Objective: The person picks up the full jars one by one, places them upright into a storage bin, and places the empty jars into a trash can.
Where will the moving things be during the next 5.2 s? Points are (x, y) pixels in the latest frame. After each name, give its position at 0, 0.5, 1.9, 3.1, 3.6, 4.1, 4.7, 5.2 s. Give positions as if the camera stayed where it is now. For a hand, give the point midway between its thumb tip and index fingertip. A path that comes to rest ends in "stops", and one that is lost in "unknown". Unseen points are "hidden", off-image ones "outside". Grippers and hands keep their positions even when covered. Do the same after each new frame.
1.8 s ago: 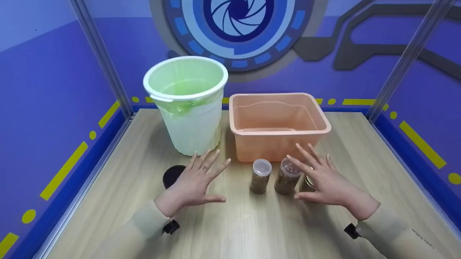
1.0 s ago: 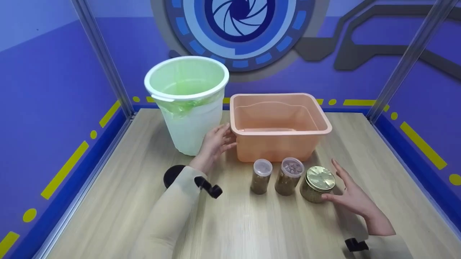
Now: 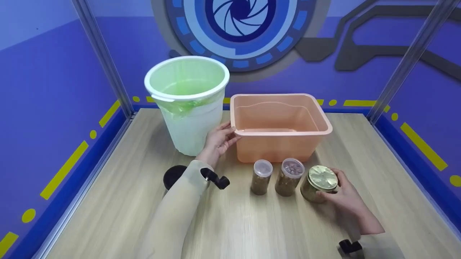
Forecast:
wide jar with gold lid: (318, 183) (318, 126) hidden (251, 130) stops
medium filled jar with clear lid: (289, 177) (289, 177) (289, 177) (289, 177) (289, 177) (296, 164) (287, 105) (276, 122)
right hand: (325, 181) (323, 126) unknown

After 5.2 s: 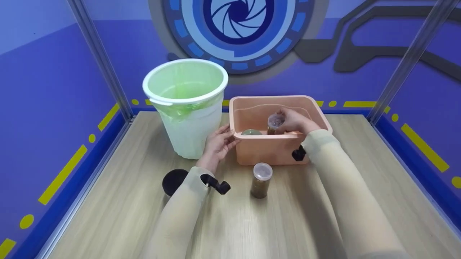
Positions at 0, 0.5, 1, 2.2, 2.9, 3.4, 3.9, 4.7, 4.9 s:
slim filled jar with clear lid: (261, 181) (261, 181) (261, 181) (263, 179) (299, 105) (294, 123) (291, 130) stops
right hand: (277, 126) (273, 134) (280, 115) (264, 175) (299, 105) (295, 126) (295, 132) (288, 124) (280, 113)

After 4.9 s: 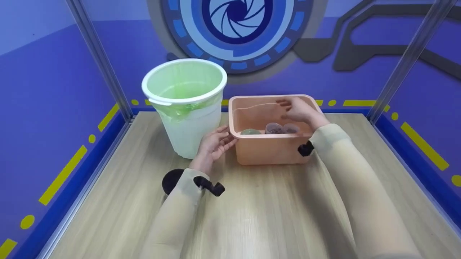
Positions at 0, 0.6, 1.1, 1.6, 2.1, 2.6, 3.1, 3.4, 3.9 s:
empty clear jar with black lid: (171, 183) (171, 183) (179, 187) (179, 187) (172, 162) (158, 78) (168, 74) (173, 80) hidden
left hand: (230, 131) (170, 150) (179, 178) (180, 184) (171, 159) (152, 77) (166, 73) stops
right hand: (280, 113) (237, 91) (224, 91) stops

